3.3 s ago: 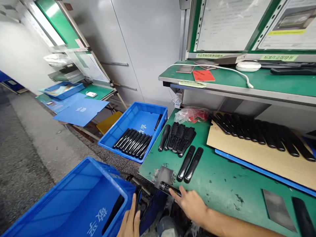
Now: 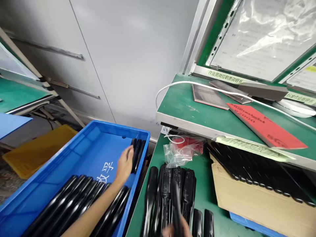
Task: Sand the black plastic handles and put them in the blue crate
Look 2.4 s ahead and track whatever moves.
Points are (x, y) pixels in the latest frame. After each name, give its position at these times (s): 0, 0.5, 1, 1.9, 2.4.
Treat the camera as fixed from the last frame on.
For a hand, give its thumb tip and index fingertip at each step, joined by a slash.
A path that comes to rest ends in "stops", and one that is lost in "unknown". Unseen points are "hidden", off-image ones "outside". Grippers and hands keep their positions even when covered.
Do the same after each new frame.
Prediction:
black plastic handle: (132, 150) (127, 151) (123, 152) stops
black plastic handle: (209, 224) (209, 224) outside outside outside

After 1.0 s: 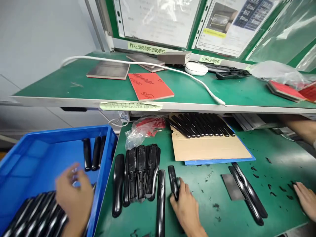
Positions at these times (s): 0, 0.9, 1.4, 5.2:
black plastic handle: (174, 184) outside outside hidden
right hand: (178, 194)/(179, 179) outside outside unknown

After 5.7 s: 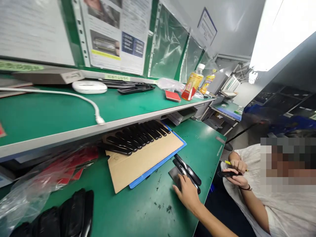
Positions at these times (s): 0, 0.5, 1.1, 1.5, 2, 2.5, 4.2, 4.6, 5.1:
black plastic handle: (186, 176) (186, 176) (186, 176) (170, 174) outside outside hidden outside outside
red and grey sanding pad: (176, 176) (183, 200) (178, 198) (175, 197) (167, 188) (167, 184) (192, 233) (207, 212) (214, 191)
right hand: (176, 185)/(178, 177) (207, 174)/(200, 175) (194, 198)/(188, 185) (195, 203)/(190, 201) (177, 189)/(175, 183) (176, 193)/(173, 180) outside (232, 197)/(224, 217) outside/(259, 218)

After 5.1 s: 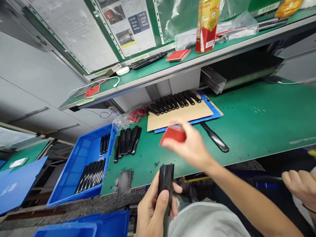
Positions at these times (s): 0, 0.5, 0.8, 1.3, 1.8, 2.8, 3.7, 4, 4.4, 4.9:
black plastic handle: (165, 194) (151, 204) (144, 196) (144, 186) (117, 172) (130, 177) (123, 193) (125, 191) (121, 181) (117, 194)
red and grey sanding pad: (173, 136) (182, 131) (176, 154) (132, 236) (148, 226) hidden (164, 189) (165, 195) (156, 181) (166, 178)
left hand: (164, 190)/(163, 170) (149, 196)/(158, 183) (142, 171)/(152, 171) (147, 172)/(147, 164) (113, 158)/(115, 150) (113, 162)/(112, 173) (118, 159)/(115, 156) (117, 159)/(114, 157) (113, 165)/(108, 164) (103, 170)/(98, 168)
right hand: (186, 190)/(167, 147) (189, 136)/(181, 131) (175, 159)/(171, 143) (157, 174)/(151, 152) (170, 183)/(165, 157) unknown

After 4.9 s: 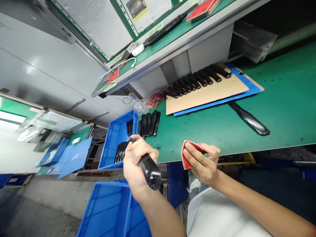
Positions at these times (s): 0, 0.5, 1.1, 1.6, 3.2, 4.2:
black plastic handle: (146, 165) (147, 166) (156, 165) (155, 146) (173, 137) (173, 137)
black plastic handle: (249, 118) (249, 118) (249, 118) (249, 118) (188, 155) (165, 162)
red and grey sanding pad: (192, 155) (197, 171) outside hidden (195, 191) (166, 197)
left hand: (132, 144)/(127, 141) (132, 138)/(139, 126) (146, 133)/(153, 123) (150, 131)/(151, 126) (186, 140)/(193, 140) (171, 157)/(170, 150)
right hand: (188, 158)/(182, 151) (204, 189)/(193, 162) (197, 222)/(176, 201) unknown

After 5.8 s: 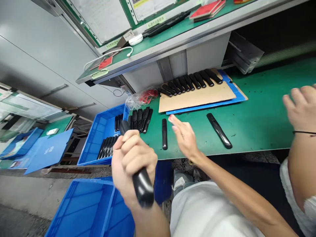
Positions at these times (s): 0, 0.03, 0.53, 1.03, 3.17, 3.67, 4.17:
black plastic handle: (137, 165) (135, 165) (155, 147) (156, 145) (182, 128) stops
red and grey sanding pad: (172, 119) (176, 120) (192, 165) (178, 183) (205, 130) (188, 184) (204, 133)
left hand: (123, 138)/(122, 144) (120, 136)/(120, 141) (141, 131)/(154, 127) (146, 130)/(154, 123) unknown
right hand: (188, 128)/(180, 121) (188, 128)/(180, 121) (203, 180)/(188, 159) (165, 213)/(155, 208) (207, 133)/(196, 126) (198, 181)/(187, 165) (207, 122)/(193, 118)

